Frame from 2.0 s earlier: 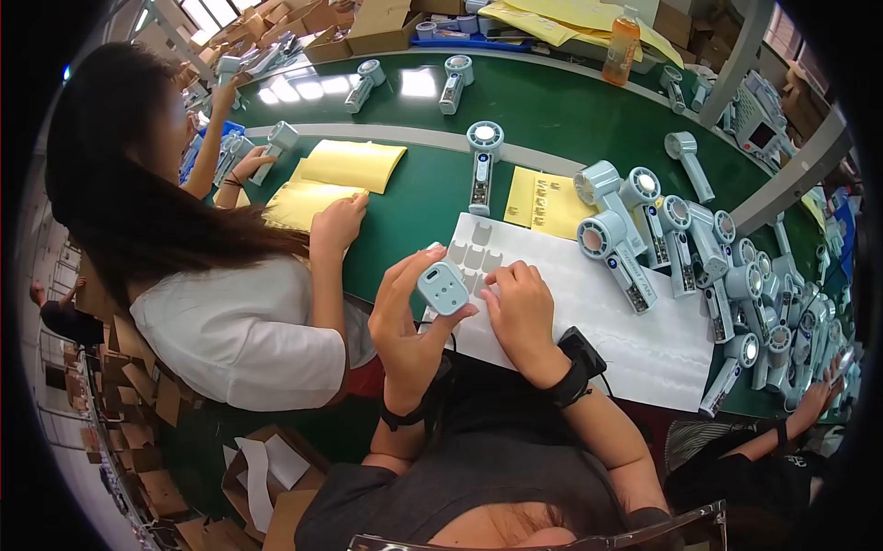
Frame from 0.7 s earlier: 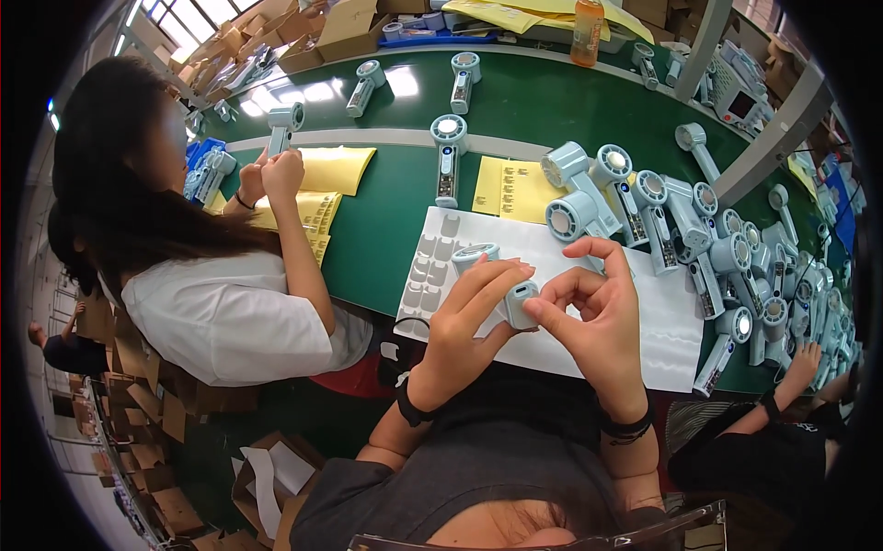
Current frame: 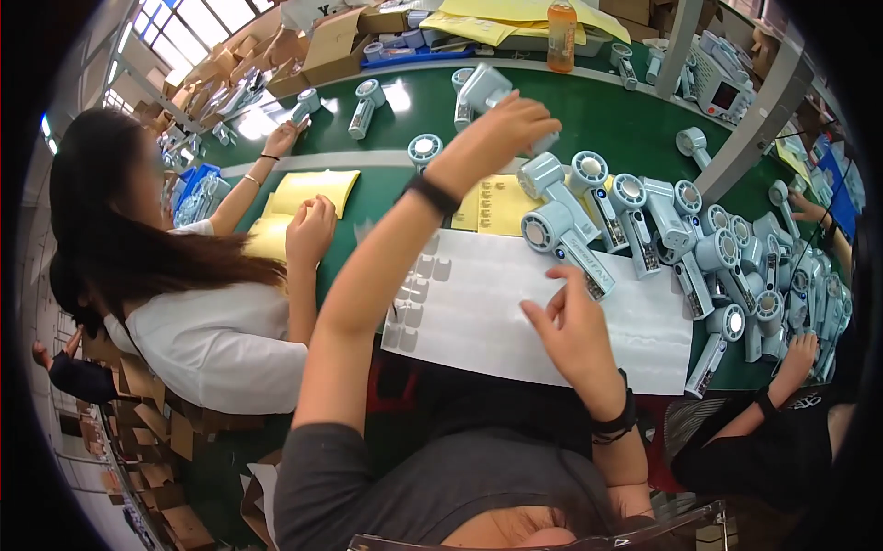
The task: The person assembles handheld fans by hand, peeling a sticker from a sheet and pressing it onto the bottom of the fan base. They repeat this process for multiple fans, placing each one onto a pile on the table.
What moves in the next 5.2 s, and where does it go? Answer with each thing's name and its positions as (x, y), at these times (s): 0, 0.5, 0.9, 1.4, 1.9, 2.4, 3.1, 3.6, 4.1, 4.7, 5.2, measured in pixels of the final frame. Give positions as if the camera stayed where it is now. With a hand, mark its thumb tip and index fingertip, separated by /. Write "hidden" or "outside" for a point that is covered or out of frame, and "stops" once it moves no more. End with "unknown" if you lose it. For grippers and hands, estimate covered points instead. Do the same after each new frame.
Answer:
light blue handheld fan: (508, 107) (543, 109) stops
light blue handheld fan: (461, 99) (491, 93) (493, 77) (390, 164) (529, 295) (521, 292) (537, 206) (522, 105) (648, 130) stops
light blue handheld fan: (366, 107) (366, 107) (366, 107) (366, 107) (366, 107) (366, 107) (366, 107) (366, 107) (486, 82) (324, 246) (377, 298)
small gray sticker: hidden hidden hidden (452, 268) (531, 299) (533, 302) hidden hidden hidden hidden hidden
left hand: (534, 145)/(557, 132) (504, 125)/(492, 93) (495, 80)/(480, 72) (374, 139)/(345, 134) (532, 307)/(508, 266) (540, 315)/(518, 273) (550, 248)/(568, 213) (512, 123)/(523, 110) (497, 87)/(476, 76) (283, 241)/(270, 197) (394, 281)/(347, 255)
right hand: (530, 304)/(552, 279) (464, 292)/(465, 268) (455, 273)/(459, 261) (458, 264)/(464, 259) (543, 286)/(563, 257) (539, 291)/(574, 257) (560, 267)/(581, 266) (464, 297)/(469, 284) (441, 275)/(443, 264) (432, 277)/(435, 264) (429, 266)/(430, 258)

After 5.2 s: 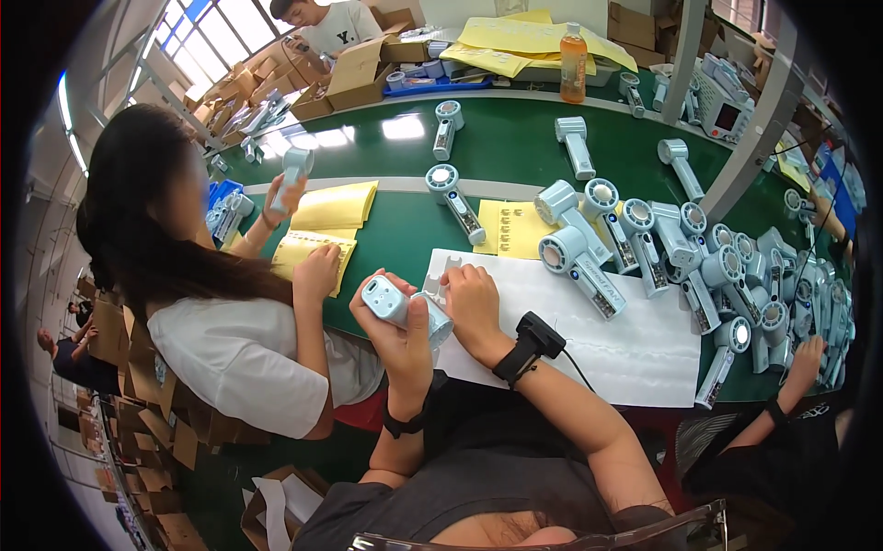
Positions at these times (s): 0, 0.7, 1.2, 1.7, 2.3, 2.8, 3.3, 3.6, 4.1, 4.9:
light blue handheld fan: (404, 309) (505, 301) (512, 303) (518, 277) (558, 127) (675, 168) stops
light blue handheld fan: (446, 129) (446, 129) (446, 129) (446, 129) (446, 129) (499, 117) (385, 272) (422, 290) (580, 305) hidden
small gray sticker: (439, 282) (522, 315) (531, 316) (540, 300) hidden hidden hidden hidden hidden hidden
small gray sticker: hidden hidden hidden hidden hidden hidden hidden (449, 277) (582, 315) (577, 312)
left hand: (418, 297)/(373, 273) (518, 324)/(512, 283) (525, 324)/(528, 283) (530, 300)/(544, 261) (537, 158)/(556, 149) (508, 112)/(485, 106) (325, 255)/(317, 238) (399, 268)/(368, 251) (567, 317)/(561, 274) unknown
right hand: (447, 288)/(448, 281) (524, 306)/(555, 274) (532, 307)/(565, 277) (552, 284)/(585, 267) (525, 312)/(536, 303) (461, 321)/(455, 303) (442, 316)/(443, 310) (455, 287)/(457, 283) (592, 304)/(613, 266) (579, 307)/(617, 278)

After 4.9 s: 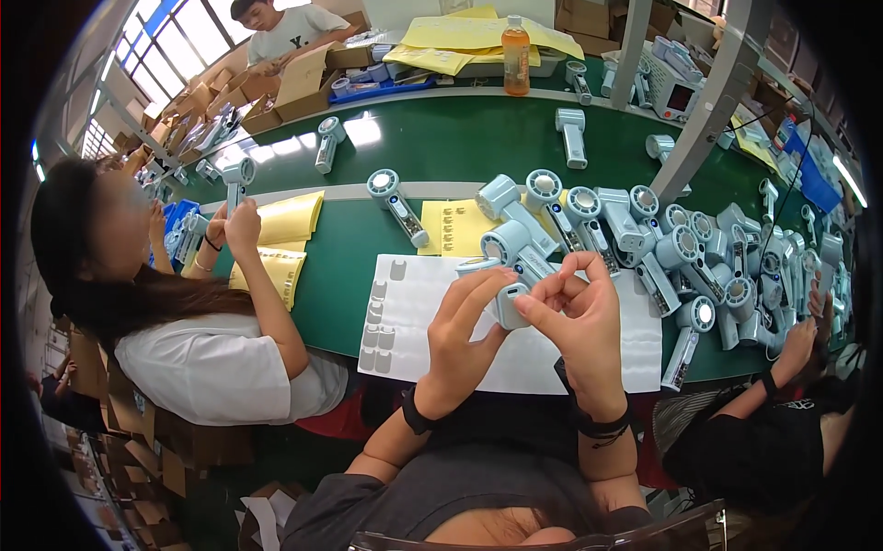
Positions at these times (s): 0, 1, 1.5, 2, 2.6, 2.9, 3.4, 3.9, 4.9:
light blue handheld fan: hidden (508, 218) (484, 141) (493, 159) stops
light blue handheld fan: (397, 207) (397, 207) (397, 207) (391, 205) (321, 256) (295, 315) (315, 340) (460, 319) (487, 313)
small gray sticker: hidden hidden hidden hidden hidden hidden (399, 318) (501, 331) (514, 333)
right hand: (517, 303)/(557, 269) (555, 265)/(575, 253) (498, 328)/(507, 317) (462, 340)/(470, 321) (408, 343)/(403, 328) (400, 343)/(397, 328) (410, 319)/(412, 307) (511, 317)/(534, 274) (521, 323)/(550, 291)

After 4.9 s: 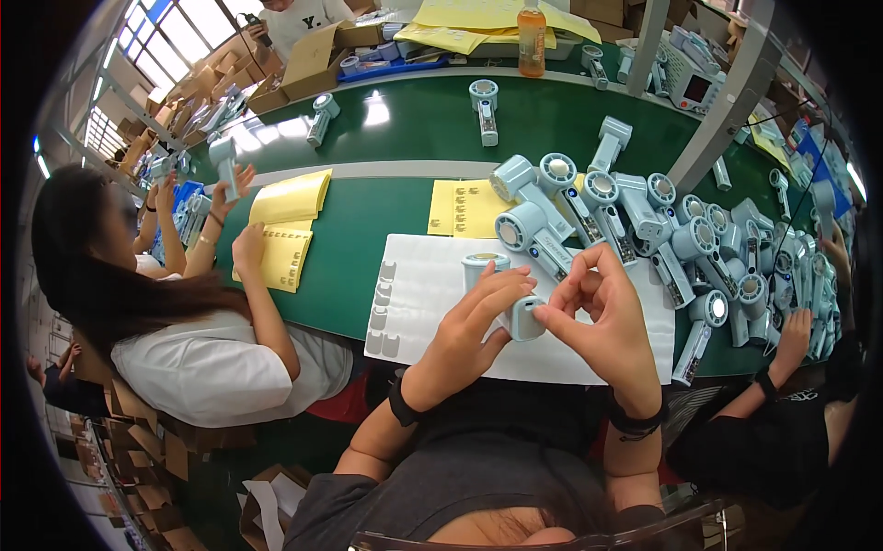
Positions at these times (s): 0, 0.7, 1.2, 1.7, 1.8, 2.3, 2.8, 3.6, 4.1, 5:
light blue handheld fan: (508, 299) (527, 286) (523, 293) (519, 164) (503, 121) (536, 114) stops
light blue handheld fan: (486, 112) (486, 112) (486, 112) (486, 112) (486, 112) (574, 112) (459, 58) (317, 399) (312, 372) (470, 336)
small gray sticker: hidden hidden hidden hidden hidden hidden hidden (394, 346) (385, 337) (505, 358)
left hand: (514, 325)/(530, 283) (521, 310)/(532, 270) (522, 319)/(536, 279) (518, 200)/(552, 171) (515, 148)/(543, 128) (570, 136)/(586, 125) (428, 46)/(420, 35) (344, 385)/(313, 370) (381, 375)/(331, 341) (504, 357)/(502, 320)
right hand: (539, 310)/(570, 278) (545, 306)/(578, 270) (542, 311)/(575, 276) (584, 264)/(604, 260) (577, 274)/(591, 273) (543, 313)/(554, 306) (496, 360)/(505, 347) (411, 346)/(405, 334) (398, 332)/(398, 323) (508, 357)/(540, 307)

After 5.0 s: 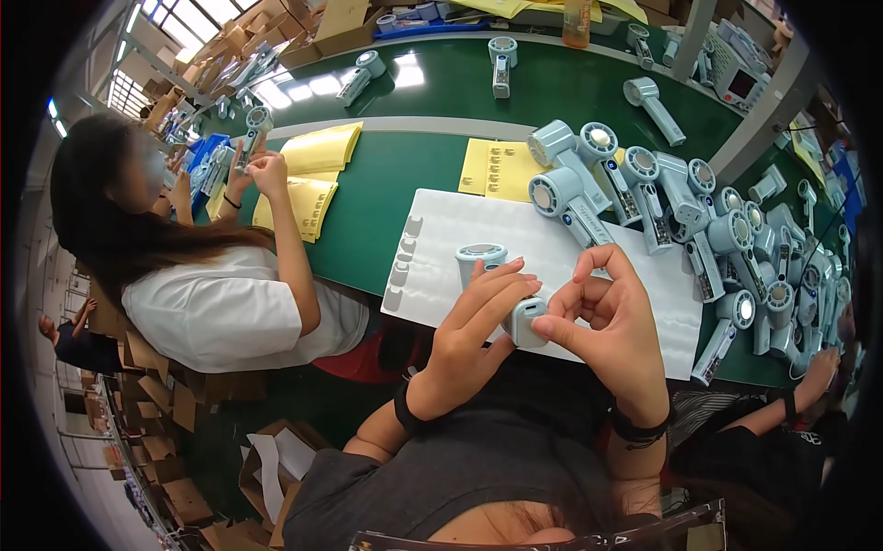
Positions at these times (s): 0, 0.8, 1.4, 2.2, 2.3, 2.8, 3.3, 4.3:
light blue handheld fan: (504, 292) (518, 88) (588, 64) stops
light blue handheld fan: (570, 208) (570, 208) (570, 208) (566, 246) (570, 260) (588, 280) (587, 279) (602, 300)
light blue handheld fan: (704, 264) (704, 264) (704, 264) (690, 261) (690, 261) (671, 257) stops
small gray sticker: hidden hidden hidden hidden hidden hidden (693, 292) (632, 320)
left hand: (528, 327)/(532, 286) (519, 134)/(543, 106) (511, 111)/(535, 92) (568, 293)/(612, 260) (570, 306)/(615, 273) (583, 305)/(620, 254) (595, 311)/(610, 252) (596, 320)/(618, 266)
right hand: (535, 326)/(574, 276) (562, 276)/(582, 266) (690, 291)/(709, 279) (690, 298)/(707, 283) (677, 296)/(694, 284) (698, 297)/(703, 283) (696, 296)/(701, 284) (640, 314)/(670, 275)

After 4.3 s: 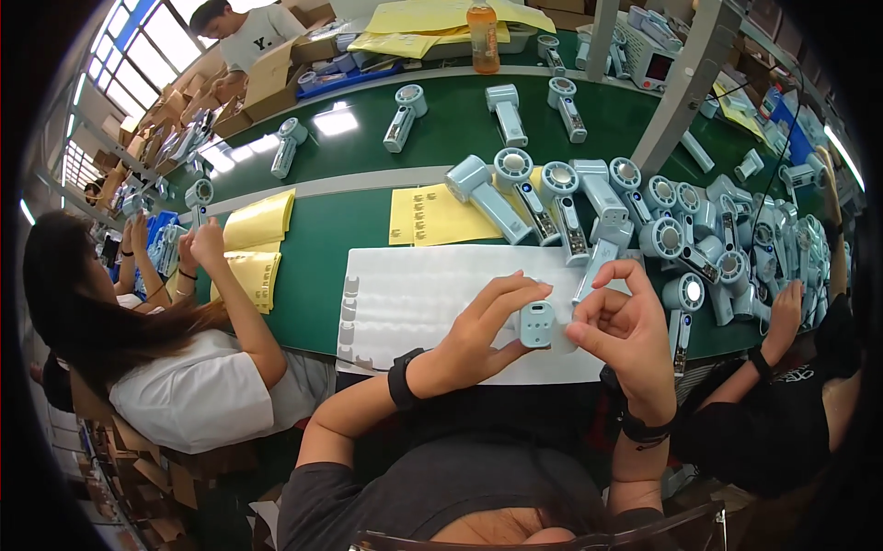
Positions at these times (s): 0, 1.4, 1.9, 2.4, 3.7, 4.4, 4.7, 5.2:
light blue handheld fan: (531, 322) (504, 281) (404, 118) (435, 118) (551, 125) stops
light blue handheld fan: (403, 117) (403, 117) (403, 117) (403, 117) (513, 277) (534, 311) (532, 314) (537, 323)
left hand: (534, 341)/(538, 288) (494, 325)/(525, 305) (424, 139)/(441, 128) (492, 141)/(467, 141) (531, 240)/(503, 221) (558, 328)/(527, 277) (557, 329)/(533, 272) (558, 336)/(540, 284)
right hand: (567, 329)/(593, 284) (608, 298)/(620, 296) (639, 270)/(639, 256) (641, 273)/(641, 257) (642, 267)/(640, 250) stops

